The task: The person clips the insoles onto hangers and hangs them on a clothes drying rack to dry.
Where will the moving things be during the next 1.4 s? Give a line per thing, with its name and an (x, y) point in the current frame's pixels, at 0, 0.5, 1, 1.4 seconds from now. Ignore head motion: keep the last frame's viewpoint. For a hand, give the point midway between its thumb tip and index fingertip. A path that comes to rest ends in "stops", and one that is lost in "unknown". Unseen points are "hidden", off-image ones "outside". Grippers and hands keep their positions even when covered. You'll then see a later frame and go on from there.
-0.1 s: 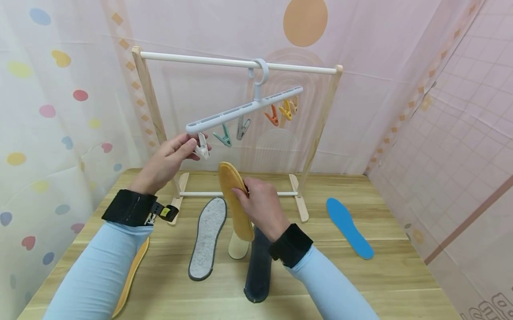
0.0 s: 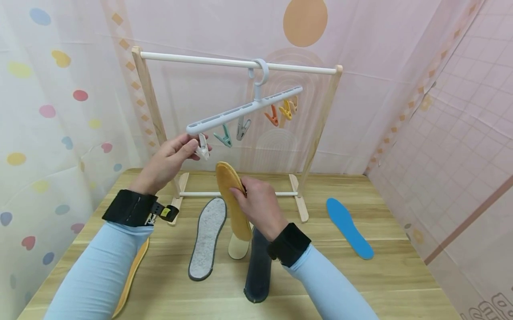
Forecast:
orange insole: (233, 201) (223, 200) (219, 199) (215, 194)
right hand: (222, 189) (211, 186) (207, 184) (204, 180)

